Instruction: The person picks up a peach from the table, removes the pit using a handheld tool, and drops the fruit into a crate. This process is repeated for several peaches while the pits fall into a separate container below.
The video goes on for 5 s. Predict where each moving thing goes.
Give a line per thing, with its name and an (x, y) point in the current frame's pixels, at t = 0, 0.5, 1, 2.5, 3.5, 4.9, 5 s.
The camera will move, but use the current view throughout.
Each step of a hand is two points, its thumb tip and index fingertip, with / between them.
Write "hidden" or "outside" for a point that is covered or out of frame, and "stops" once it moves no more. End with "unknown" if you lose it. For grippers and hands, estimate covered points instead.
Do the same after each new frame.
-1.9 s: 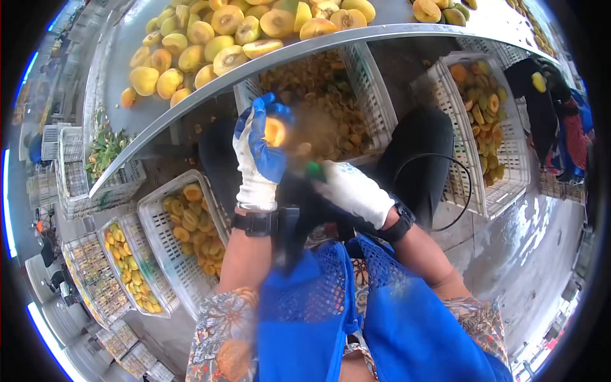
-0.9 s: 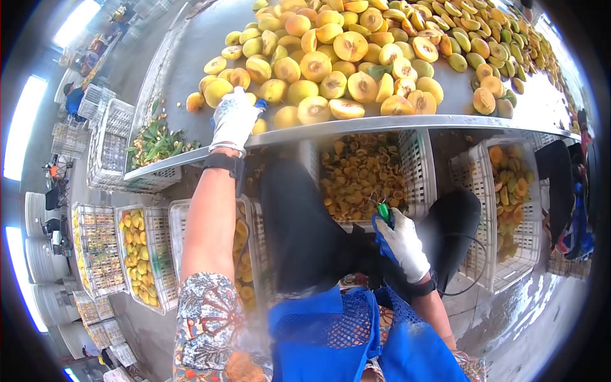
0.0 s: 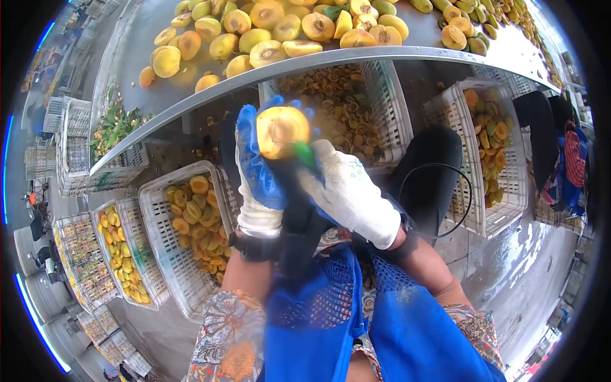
green-handled pitting tool: (303, 153) (300, 161) (297, 166) (317, 190) (311, 180) (350, 169) (353, 164)
yellow peach half: (283, 132) (291, 141) (289, 148) (308, 177) (304, 166) (176, 218) hidden
left hand: (244, 113)/(278, 100) (269, 120)/(289, 113) (268, 126)/(288, 123) (323, 141)/(329, 165) (300, 127)/(323, 142) (162, 192)/(168, 194) (155, 181)/(146, 178)
right hand: (300, 176)/(315, 157) (298, 183)/(309, 170) (292, 184)/(301, 183) (316, 202)/(315, 221) (314, 193)/(307, 209) (353, 174)/(358, 162) (354, 174)/(360, 162)

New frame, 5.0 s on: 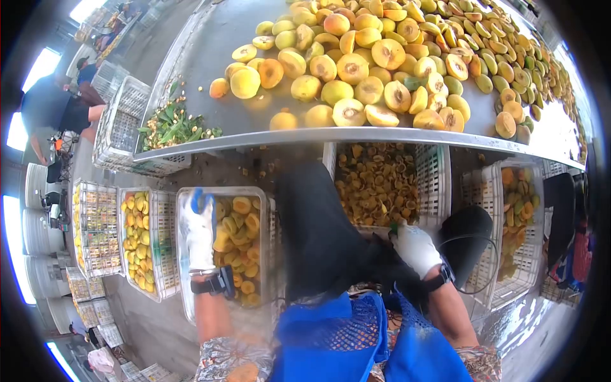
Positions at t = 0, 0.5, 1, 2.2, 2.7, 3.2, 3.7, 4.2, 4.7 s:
green-handled pitting tool: (394, 227) (394, 223) (381, 198) (358, 223) (366, 210) (352, 223) (352, 234) (351, 243) (361, 231)
large yellow peach half: (245, 82) (242, 76) (325, 165) (350, 205) (347, 197) (339, 207) (343, 217) (343, 229) (341, 229)
left hand: (209, 196)/(199, 189) (250, 78)/(231, 70) (287, 134)/(328, 126) (339, 169)/(360, 178) (323, 173)/(353, 167) (321, 173)/(356, 176) (342, 181)/(359, 195) (352, 192)/(356, 207) (358, 188)/(365, 197)
right hand: (393, 236)/(401, 226) (390, 232)/(400, 220) (372, 214)/(380, 209) (352, 236)/(358, 233) (356, 215)/(351, 221) (347, 240)/(362, 231) (348, 248)/(355, 251) (349, 249)/(345, 260) (374, 233)/(361, 254)

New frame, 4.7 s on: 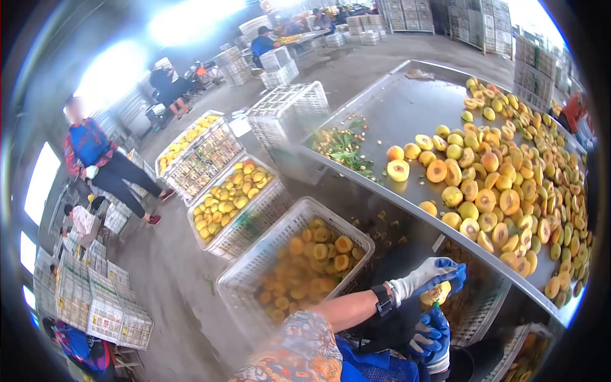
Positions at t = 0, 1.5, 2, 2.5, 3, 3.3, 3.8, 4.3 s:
green-handled pitting tool: (435, 306) (448, 312) (450, 317) (468, 314) (457, 314) (447, 324) (449, 320) (466, 301)
large yellow peach half: (435, 292) (446, 300) (447, 308) (446, 296) (367, 243) hidden hidden hidden
yellow peach half: (398, 170) (398, 170) (398, 170) (398, 170) (398, 170) (398, 170) (401, 185) (442, 255)
left hand: (462, 270)/(459, 280) (461, 283)/(455, 287) (466, 293)/(458, 304) (455, 273)/(455, 280) (368, 214)/(377, 223) (369, 195)/(364, 183) (405, 183)/(400, 171) (439, 231)/(454, 236)
right hand: (439, 314)/(428, 319) (446, 316)/(438, 322) (448, 323)/(435, 329) (467, 319)/(457, 321) (451, 319)/(463, 313) (444, 329)/(450, 330) (444, 321)/(453, 321) (457, 304)/(456, 306)

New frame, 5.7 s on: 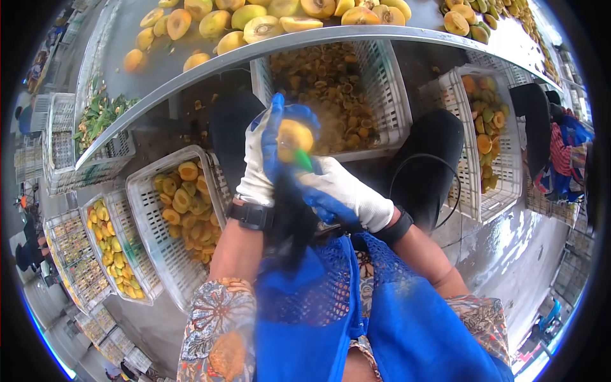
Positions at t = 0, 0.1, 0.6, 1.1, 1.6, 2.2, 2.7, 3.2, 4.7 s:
green-handled pitting tool: (303, 159) (305, 161) (306, 163) (312, 165) (307, 166) (312, 137) (345, 119) (346, 134) (348, 131)
yellow peach half: (294, 140) (299, 140) (297, 149) (299, 148) (301, 151) (301, 127) (316, 103) (335, 116) hidden
yellow peach half: (197, 62) (197, 62) (197, 62) (197, 62) (197, 62) (197, 62) (197, 62) (197, 62) (180, 68)
left hand: (276, 99)/(302, 112) (287, 100)/(309, 117) (292, 102)/(315, 126) (298, 105)/(315, 124) (302, 106)/(316, 125) (278, 92)/(307, 99) (283, 61)/(318, 72) (324, 68)/(344, 90) (185, 53)/(172, 50)
right hand: (294, 175)/(295, 187) (295, 178)/(299, 189) (305, 175)/(300, 196) (301, 180)/(307, 190) (307, 181)/(307, 194) (321, 144)/(308, 164) (337, 129)/(341, 132) (350, 143)/(342, 172) (346, 141)/(356, 140)

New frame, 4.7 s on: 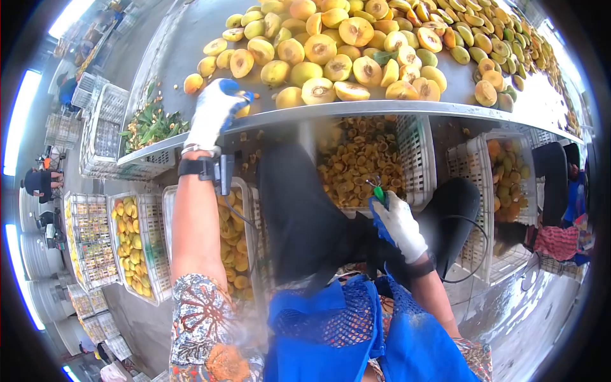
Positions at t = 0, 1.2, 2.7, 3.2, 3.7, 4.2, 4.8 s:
green-handled pitting tool: (378, 193) (378, 192) (338, 201) (334, 214) (337, 217) (337, 209) (379, 192)
small orange peach half: (194, 83) (194, 82) (323, 180) (326, 190) (324, 200) (329, 190) (321, 170)
left hand: (248, 97)/(235, 89) (190, 76)/(171, 71) (303, 154)/(334, 146) (312, 163)/(337, 171) (319, 170)/(341, 181) (316, 157)/(341, 172) (299, 143)/(326, 144)
right hand: (375, 202)/(384, 201) (373, 201)/(381, 199) (333, 223)/(348, 208) (328, 231)/(331, 229) (335, 231)/(345, 228) (334, 219)/(327, 236) (386, 203)/(372, 223)

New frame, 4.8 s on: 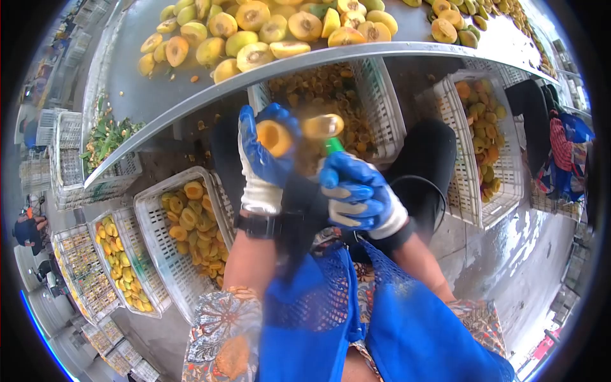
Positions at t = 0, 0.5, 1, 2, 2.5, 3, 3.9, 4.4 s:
green-handled pitting tool: (332, 145) (346, 155) (340, 148) (302, 151) (295, 171) (296, 166) (301, 167) (295, 173)
orange peach half: (177, 51) (177, 51) (176, 50) (273, 136) (281, 150) (285, 149) (291, 151) (293, 154)
left hand: (241, 113)/(271, 108) (154, 203)/(159, 205) (172, 47)/(163, 34) (232, 104)/(273, 95) (254, 110)/(285, 119) (259, 109)/(289, 117) (270, 111)/(292, 123) (277, 114)/(299, 134)
right hand: (344, 156)/(331, 181) (347, 166)/(354, 156) (337, 156)/(345, 149) (299, 173)/(309, 154) (296, 194)/(308, 178) (296, 187)/(309, 174) (303, 188)/(314, 180) (297, 182)/(294, 206)

